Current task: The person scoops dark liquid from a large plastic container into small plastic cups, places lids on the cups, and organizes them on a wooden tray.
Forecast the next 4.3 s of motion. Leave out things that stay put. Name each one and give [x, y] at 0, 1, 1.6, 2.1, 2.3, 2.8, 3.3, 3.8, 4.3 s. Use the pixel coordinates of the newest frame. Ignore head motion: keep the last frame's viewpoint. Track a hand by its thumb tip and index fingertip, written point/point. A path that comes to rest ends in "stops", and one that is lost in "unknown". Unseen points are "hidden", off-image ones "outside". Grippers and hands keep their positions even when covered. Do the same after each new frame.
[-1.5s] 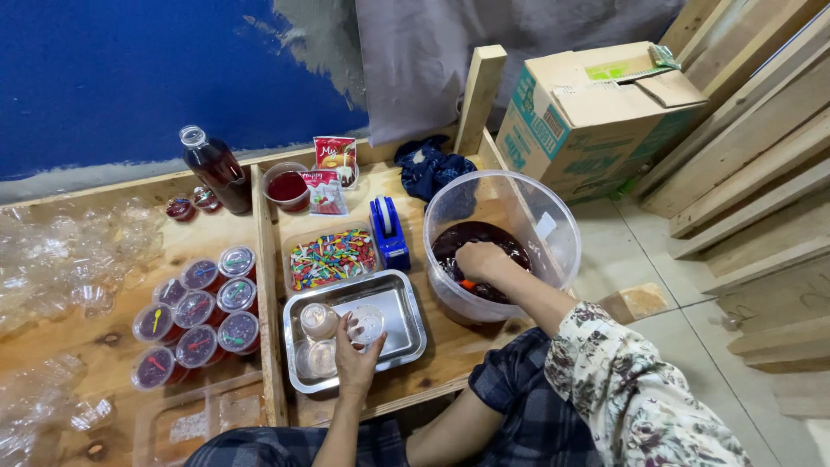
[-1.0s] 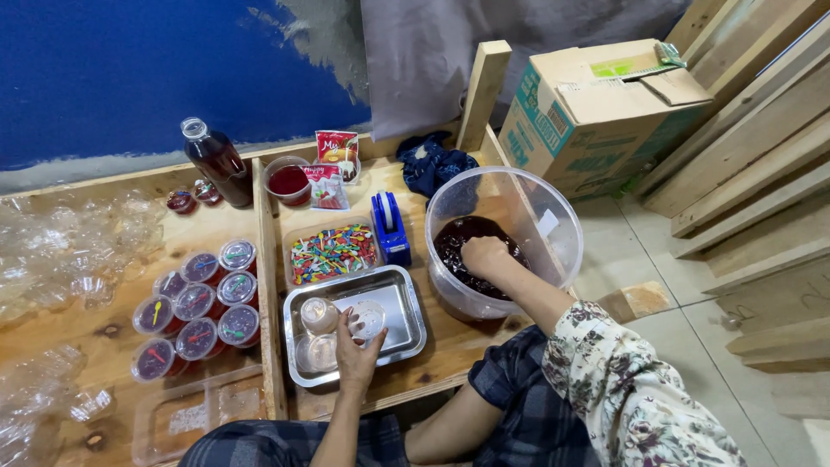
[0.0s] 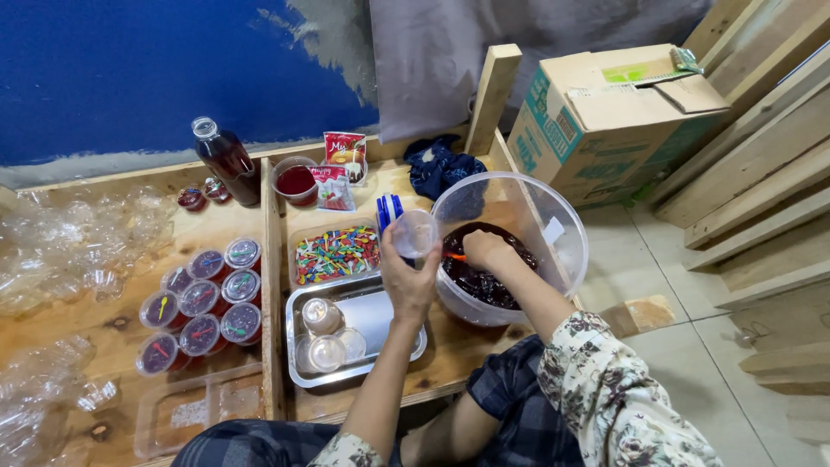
orange plastic ladle: [455, 257] [473, 228] [466, 246] [467, 270] [464, 248] [468, 271] [468, 255] [468, 241] [462, 269]
small clear plastic cup: [414, 235] [438, 214] stops
left hand: [443, 247]/[393, 223] [461, 226]/[418, 205] [459, 224]/[414, 207] stops
right hand: [473, 257]/[474, 256] [487, 226]/[489, 231] [477, 240]/[476, 244] [478, 263]/[477, 265] [479, 241]/[476, 245] [476, 263]/[474, 264] [486, 240]/[485, 247] [484, 234]/[484, 236] [466, 258]/[466, 260]

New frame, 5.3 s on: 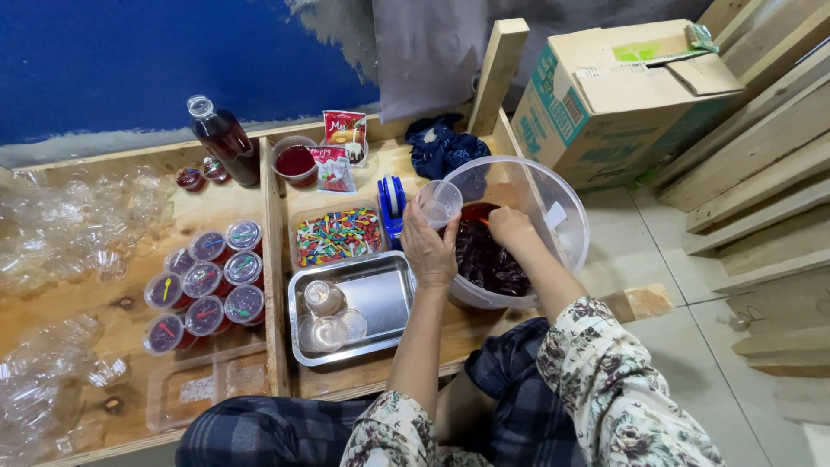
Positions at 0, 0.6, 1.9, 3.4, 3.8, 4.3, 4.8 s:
orange plastic ladle: [485, 221] [478, 279] [493, 224] [498, 284] [485, 274] [467, 260] [482, 264]
right hand: [499, 224]/[498, 225] [489, 279]/[488, 282] [503, 231]/[507, 234] [508, 275]/[509, 272] [513, 236]/[512, 242] [486, 266]/[485, 265] [498, 259]/[494, 260]

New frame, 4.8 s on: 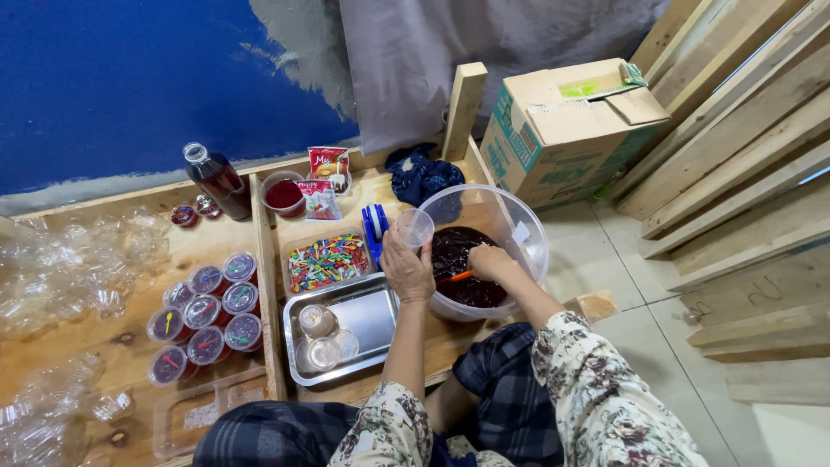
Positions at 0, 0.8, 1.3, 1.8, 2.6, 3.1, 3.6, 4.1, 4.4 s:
orange plastic ladle: [460, 276] [471, 280] [470, 248] [456, 284] [446, 284] [439, 283] [465, 244] [459, 286] [466, 292]
right hand: [475, 271]/[472, 272] [482, 275]/[481, 272] [484, 252]/[483, 254] [465, 280]/[465, 278] [496, 257]/[496, 261] [445, 276]/[444, 278] [479, 248]/[478, 250] [474, 282]/[474, 282] [475, 276]/[476, 278]

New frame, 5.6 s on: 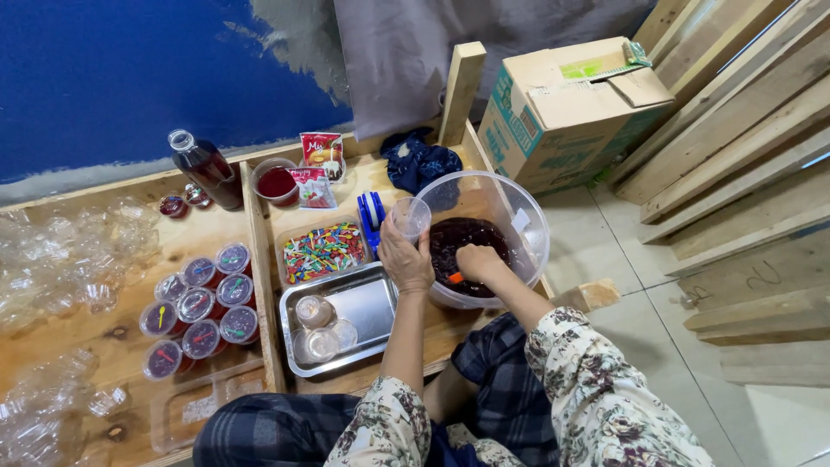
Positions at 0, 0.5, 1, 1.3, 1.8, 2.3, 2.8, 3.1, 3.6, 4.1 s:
orange plastic ladle: [456, 276] [485, 235] [483, 219] [482, 219] [481, 229] [480, 229] [496, 220] [470, 233] [486, 217] [475, 238]
small clear plastic cup: [410, 218] [411, 219] [410, 217] [410, 215] [436, 235] [431, 238] stops
left hand: [430, 228]/[389, 214] [430, 229]/[390, 215] [428, 227]/[388, 213] [429, 228]/[389, 211] [457, 245]/[414, 227] [452, 248]/[414, 231] stops
right hand: [465, 271]/[466, 265] [497, 242]/[496, 244] [490, 219]/[488, 214] [495, 217]/[490, 209] [493, 219]/[490, 205] [524, 211]/[520, 207] [567, 207]/[558, 197] [521, 233]/[519, 216] [534, 223]/[529, 213] [491, 220]/[489, 215]

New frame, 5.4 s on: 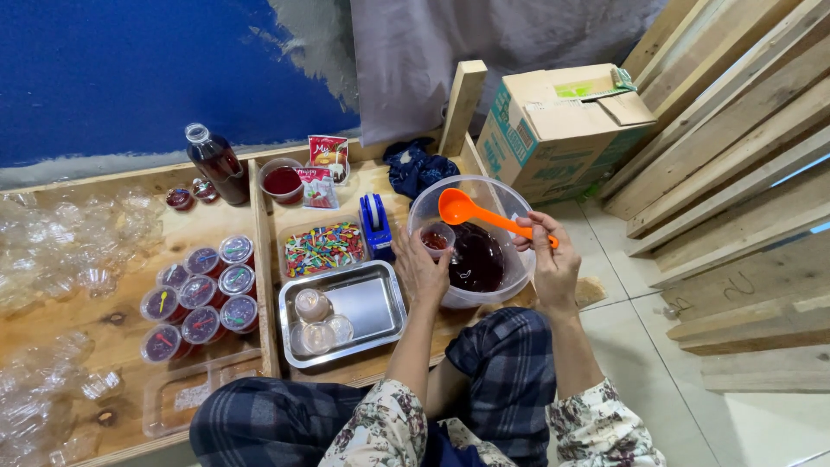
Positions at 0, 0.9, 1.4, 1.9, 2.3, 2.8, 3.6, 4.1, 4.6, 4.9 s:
orange plastic ladle: [482, 214] [495, 229] [477, 225] [490, 222] [472, 250] [499, 224] [484, 213] [471, 256] [500, 227] [495, 217]
right hand: [540, 225]/[529, 214] [547, 222]/[537, 220] [531, 238]/[522, 224] [531, 222]/[524, 215] [484, 234]/[484, 231] [563, 220]/[552, 215] [543, 232]/[534, 218] [481, 233]/[478, 231] [563, 210]/[549, 206] [560, 201]/[546, 193]

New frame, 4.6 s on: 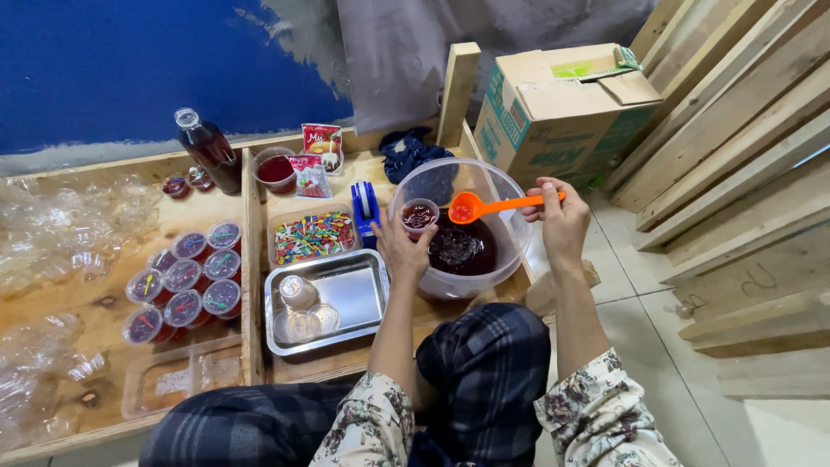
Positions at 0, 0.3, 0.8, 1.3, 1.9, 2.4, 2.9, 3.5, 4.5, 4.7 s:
orange plastic ladle: [489, 206] [480, 193] [455, 201] [459, 274] [384, 242] [361, 286] [366, 285] [361, 274] stops
small clear plastic cup: [419, 217] [417, 217] [419, 217] [422, 215] [320, 234] [326, 289] [345, 294] [348, 292] [341, 293] [341, 293]
clear round cup lid: [324, 318] [324, 318] [324, 318] [324, 318] hidden hidden hidden hidden [315, 316] [320, 301]
left hand: [438, 228]/[400, 209] [435, 228]/[402, 208] [437, 229]/[401, 209] [441, 224]/[404, 205] [343, 244]/[303, 227] [346, 297]/[313, 282] [357, 304]/[330, 284] [354, 309]/[331, 280] [297, 298]/[302, 297] [313, 294]/[321, 290]
right hand: [552, 185]/[539, 182] [545, 170]/[531, 165] [480, 220]/[469, 205] [470, 256]/[465, 243] [431, 235]/[425, 221] [375, 326]/[365, 320] [369, 306]/[363, 299] [354, 304]/[355, 285] [342, 292]/[342, 281] [338, 292]/[338, 276]

